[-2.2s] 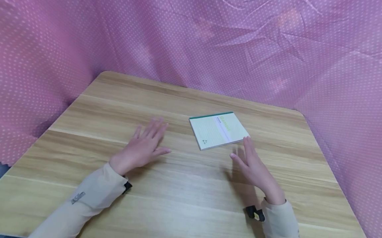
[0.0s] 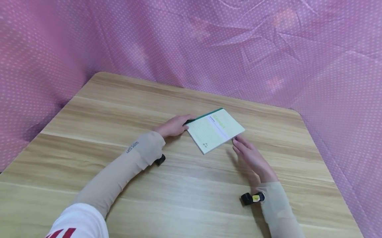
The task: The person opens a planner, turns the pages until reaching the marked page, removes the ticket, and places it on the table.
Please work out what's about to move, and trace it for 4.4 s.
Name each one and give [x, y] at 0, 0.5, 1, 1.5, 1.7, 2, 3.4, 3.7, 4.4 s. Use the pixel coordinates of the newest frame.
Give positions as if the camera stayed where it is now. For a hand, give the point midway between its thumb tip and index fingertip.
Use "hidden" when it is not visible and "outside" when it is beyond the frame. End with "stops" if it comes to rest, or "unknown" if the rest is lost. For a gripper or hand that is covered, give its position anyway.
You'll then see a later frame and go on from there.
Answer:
pale green notebook with dark green spine: [215, 130] [213, 130] [211, 131] [206, 133] [204, 134] [201, 136] [198, 138] stops
left hand: [190, 122] [190, 128] [188, 136] [185, 145] [183, 148] [180, 153] [176, 157] [176, 156] [173, 152]
right hand: [232, 137] [228, 136] [225, 137] [221, 138] [220, 138] [218, 139] [212, 130] [211, 124] [208, 119]

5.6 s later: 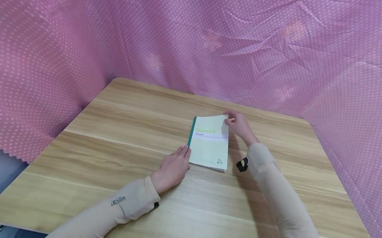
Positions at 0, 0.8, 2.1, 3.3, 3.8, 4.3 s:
pale green notebook with dark green spine: [209, 142] [209, 139] [199, 135] [192, 139] stops
left hand: [187, 158] [188, 158] [177, 126] [176, 146] unknown
right hand: [221, 117] [222, 125] [187, 147] [210, 158] [213, 158] [216, 139]

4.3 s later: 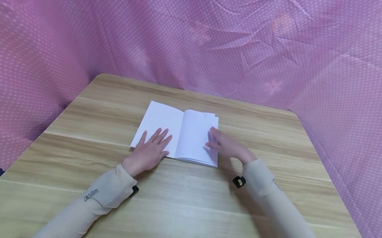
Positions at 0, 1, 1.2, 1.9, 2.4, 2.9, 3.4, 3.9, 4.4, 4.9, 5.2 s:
right hand: [206, 135] [209, 117] [209, 119] [208, 128] [204, 129] [194, 128] [180, 132] [173, 136] [180, 146] [190, 151] [195, 151]

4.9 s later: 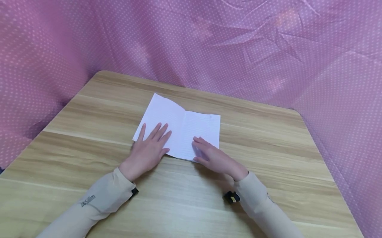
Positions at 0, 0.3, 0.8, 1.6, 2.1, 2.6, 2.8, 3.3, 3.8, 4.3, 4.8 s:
right hand: [191, 150] [196, 150] [199, 145] [206, 123] [209, 118] [208, 117] [209, 117] [212, 127] [211, 132] [206, 130] [194, 134]

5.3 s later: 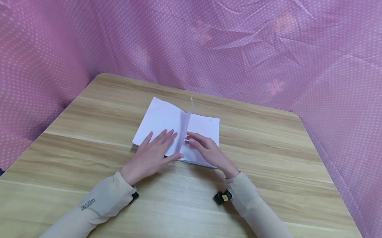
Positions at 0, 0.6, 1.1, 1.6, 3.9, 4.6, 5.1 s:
left hand: [177, 143] [168, 124] [162, 133] [166, 143] unknown
right hand: [185, 137] [179, 140] [175, 146] [173, 152] [205, 127] [208, 120] [209, 120]

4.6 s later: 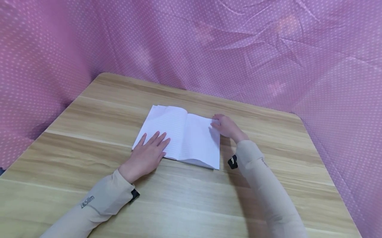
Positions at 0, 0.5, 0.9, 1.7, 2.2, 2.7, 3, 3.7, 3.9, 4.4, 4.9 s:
right hand: [209, 121] [211, 120] [216, 127] [216, 135] [208, 128] [193, 133] [187, 137] [176, 145] [172, 148] [168, 152] [174, 147]

